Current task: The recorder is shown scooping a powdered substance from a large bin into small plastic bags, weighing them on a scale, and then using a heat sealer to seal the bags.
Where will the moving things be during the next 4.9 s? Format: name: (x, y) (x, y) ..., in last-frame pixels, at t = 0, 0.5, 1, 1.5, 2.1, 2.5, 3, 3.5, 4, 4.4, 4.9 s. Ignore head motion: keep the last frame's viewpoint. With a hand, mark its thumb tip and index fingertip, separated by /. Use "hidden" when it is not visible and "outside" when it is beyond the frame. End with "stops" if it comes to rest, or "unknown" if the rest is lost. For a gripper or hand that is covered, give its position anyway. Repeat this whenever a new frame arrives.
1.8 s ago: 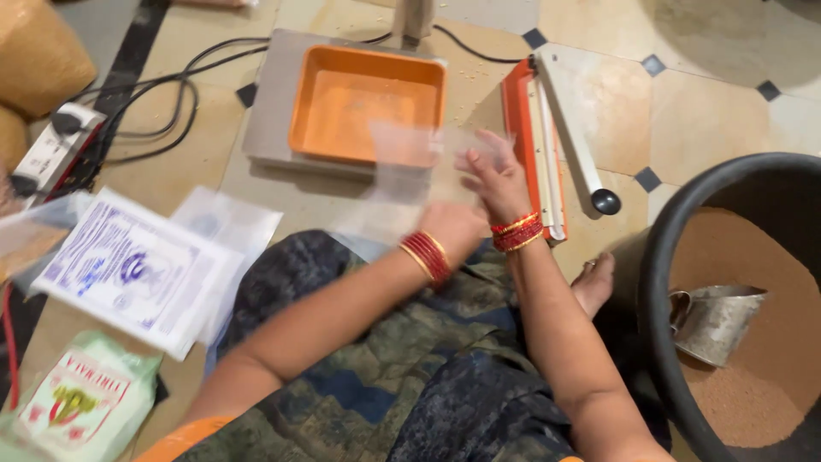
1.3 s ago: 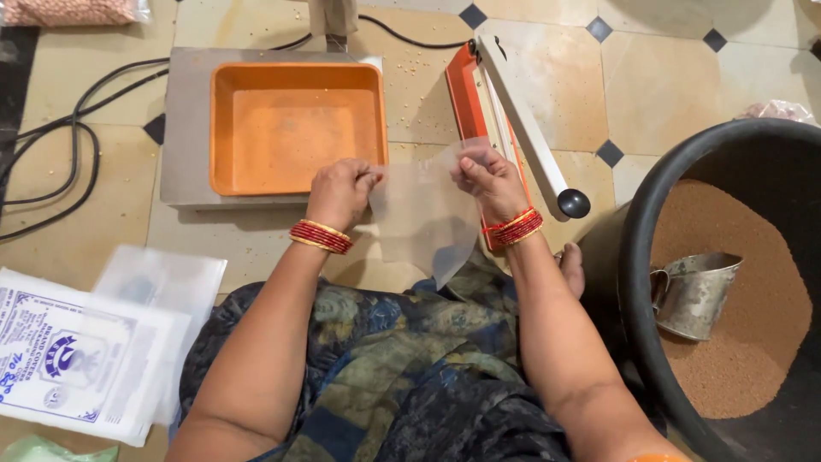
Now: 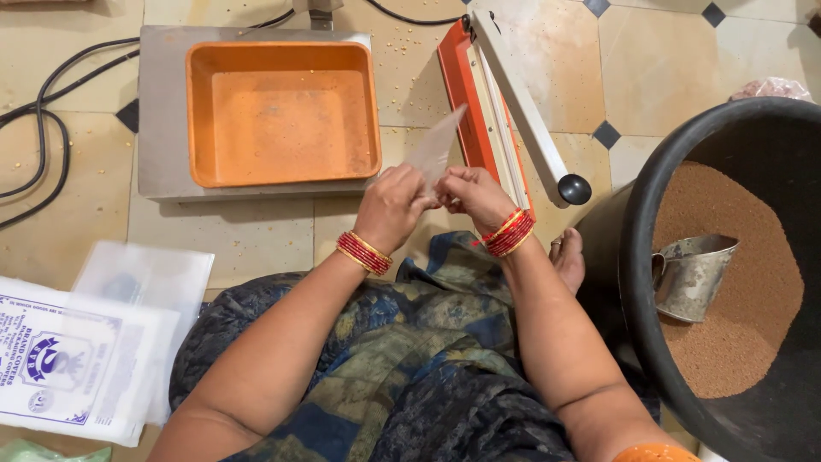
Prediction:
clear plastic bag (filled with brown grain): (436, 151) (426, 198) (434, 171) (439, 138) (443, 170) (456, 206) (448, 208) (450, 220) (462, 205) (470, 207) (467, 217)
steel scoop mug: (694, 277) (694, 277) (694, 277) (694, 277) (694, 277) (694, 277) (694, 277) (692, 262) (682, 234) (769, 225) (667, 217)
left hand: (438, 201)/(414, 191) (464, 250)/(461, 248) (428, 209)/(430, 200) (400, 196)/(414, 183) (452, 254)/(467, 238) (469, 278)/(477, 266) (448, 260)/(462, 237) (431, 254)/(455, 221) (424, 245)/(457, 209) (428, 241)/(462, 205) (429, 240)/(463, 200)
right hand: (439, 183)/(441, 192) (450, 156)/(462, 150) (491, 148)/(492, 131) (451, 179)/(443, 169) (417, 178)/(417, 141) (426, 202)/(426, 155) (409, 210)/(428, 183) (705, 237)/(696, 239) (655, 223)/(662, 246) (717, 227)/(728, 225) (736, 215)/(740, 219)

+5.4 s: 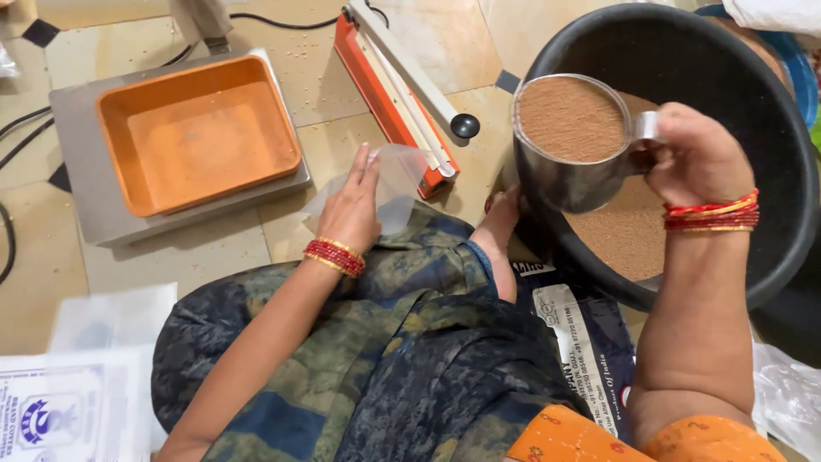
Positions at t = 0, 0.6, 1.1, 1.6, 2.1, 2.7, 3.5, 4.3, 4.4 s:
clear plastic bag (filled with brown grain): (382, 186) (381, 198) (345, 166) (262, 91) (279, 119) (255, 124) (270, 124) (279, 119) (279, 119)
steel scoop mug: (573, 141) (424, 162) (632, 118) (601, 224) (642, 139) (250, 42) (651, 125) (636, 120) (602, 105)
left hand: (364, 218)/(375, 158) (380, 223)/(363, 159) (312, 151)/(276, 81) (270, 92)/(200, 33) (292, 136)/(228, 79) (291, 134)/(230, 80) (308, 131)/(272, 79) (396, 235)/(401, 222) (395, 235)/(399, 221)
right hand: (683, 130)/(686, 141) (386, 237)/(392, 233) (672, 106)/(679, 107) (596, 209)/(592, 211) (719, 141)/(719, 156) (265, 112)/(272, 95) (706, 107)/(700, 140) (699, 120)/(700, 138) (658, 98)/(658, 106)

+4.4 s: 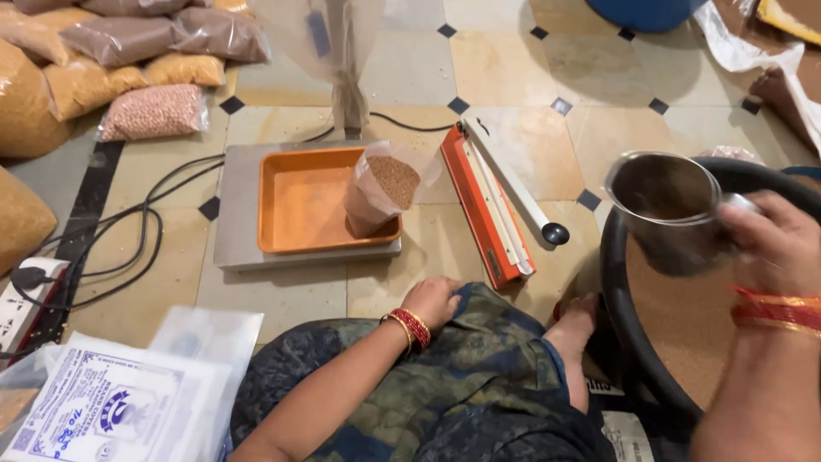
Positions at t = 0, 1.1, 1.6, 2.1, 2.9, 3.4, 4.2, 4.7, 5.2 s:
clear plastic bag (filled with brown grain): (382, 190) (382, 190) (382, 190) (382, 190) (382, 190) (382, 190) (391, 180) (407, 158) (468, 240)
steel scoop mug: (667, 212) (731, 247) (706, 331) (697, 329) stops
left hand: (459, 297)/(465, 286) (454, 296)/(454, 286) (446, 293)/(447, 281) (450, 297)/(453, 290) (457, 295)/(457, 283) (454, 286)/(458, 277) (404, 199)/(392, 208) (411, 144)/(381, 156) (461, 232)/(436, 234)
right hand: (729, 214)/(729, 221) (776, 233)/(771, 249) (603, 294)/(601, 298) (666, 202)/(676, 221) (551, 92)/(564, 118) (716, 246)/(716, 252) (434, 252)/(437, 242) (441, 231)/(437, 237) (504, 205)/(489, 209)

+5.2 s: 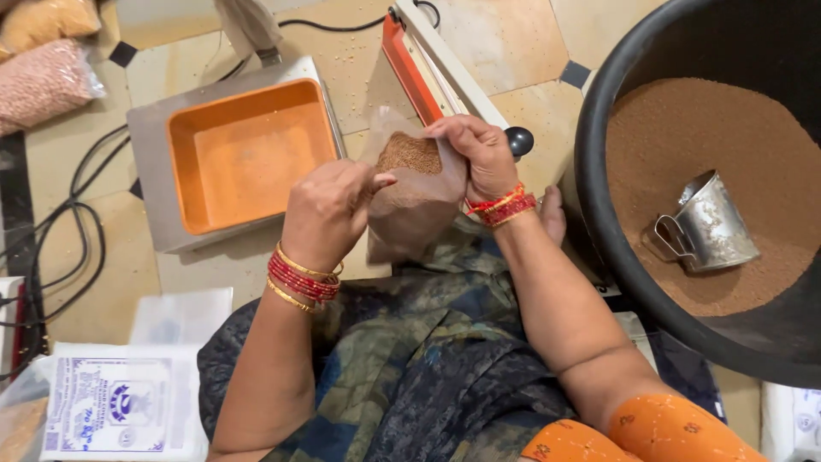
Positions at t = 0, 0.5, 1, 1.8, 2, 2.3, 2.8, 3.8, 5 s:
clear plastic bag (filled with brown grain): (410, 186) (399, 189) (399, 200) (383, 200) (376, 201) (384, 194) (412, 179) (411, 163) (411, 163)
orange heat sealer with white lever: (443, 80) (443, 80) (443, 80) (443, 80) (443, 80) (443, 80) (443, 80) (443, 80) (439, 120)
left hand: (394, 182)/(365, 190) (372, 185)/(365, 161) (364, 174)/(362, 177) (359, 155)/(363, 167) (353, 152)/(357, 162) (360, 156)/(360, 147) (432, 255)/(439, 234) (416, 252)/(426, 214) (431, 230)/(425, 192)
right hand: (454, 129)/(439, 136) (436, 164)/(444, 159) (465, 171)/(469, 178) (397, 193)/(419, 170) (401, 200)/(418, 192) (423, 168)/(439, 166) (464, 142)/(479, 151) (583, 102)/(554, 123) (529, 128)/(535, 137)

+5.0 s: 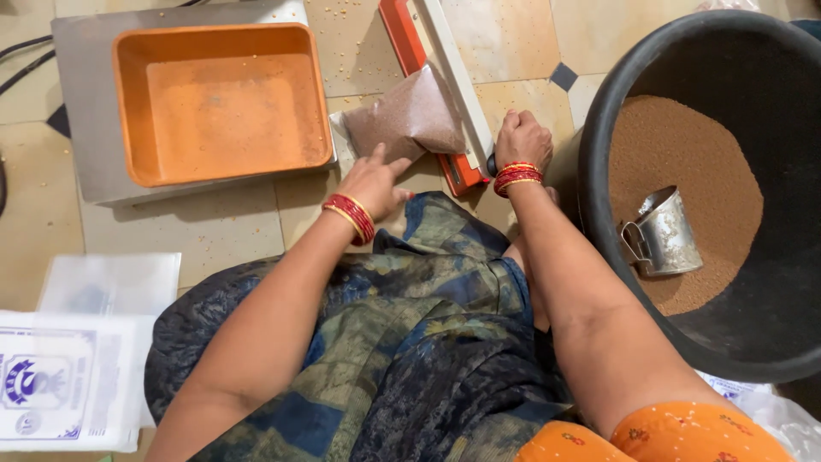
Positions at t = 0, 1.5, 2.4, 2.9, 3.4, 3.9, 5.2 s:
clear plastic bag (filled with brown grain): (404, 122) (404, 128) (409, 125) (401, 251) outside hidden hidden
clear plastic bag (empty): hidden hidden hidden hidden hidden (132, 275) (117, 219)
left hand: (414, 199)/(409, 160) (416, 215)/(410, 183) (394, 165)/(381, 149) (346, 216)/(389, 205) outside (173, 269)/(160, 257) (192, 232)/(195, 224)
right hand: (513, 111)/(514, 122) (445, 140)/(458, 119) (433, 133)/(425, 164) (464, 121)/(465, 153) (432, 167)/(428, 186) (417, 146)/(415, 160) (382, 134)/(376, 154)

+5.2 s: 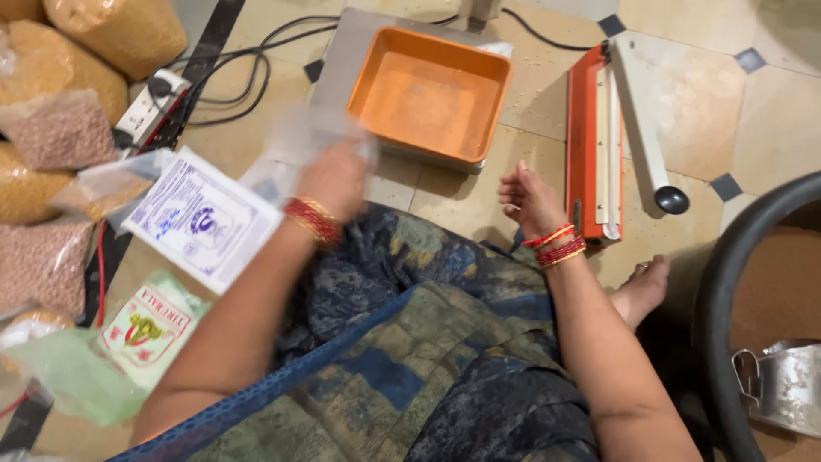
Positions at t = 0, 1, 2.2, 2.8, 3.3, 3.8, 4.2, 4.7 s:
clear plastic bag (empty): (321, 144) (495, 200) (521, 191) (504, 163) (515, 196) (511, 183) (517, 180) (532, 167)
left hand: (357, 175)/(361, 171) (468, 156)/(458, 159) (507, 205)/(486, 201) (513, 213)/(507, 210) (534, 259)/(523, 252) (503, 214)/(523, 208) (507, 218)/(480, 224) (486, 203)/(505, 195)
right hand: (524, 166)/(510, 181) (534, 178)/(532, 178) (557, 177)/(560, 173) (511, 203)/(509, 211) (552, 174)/(578, 175) (573, 196)/(587, 158) (572, 195)/(572, 154) (582, 195)/(581, 156)

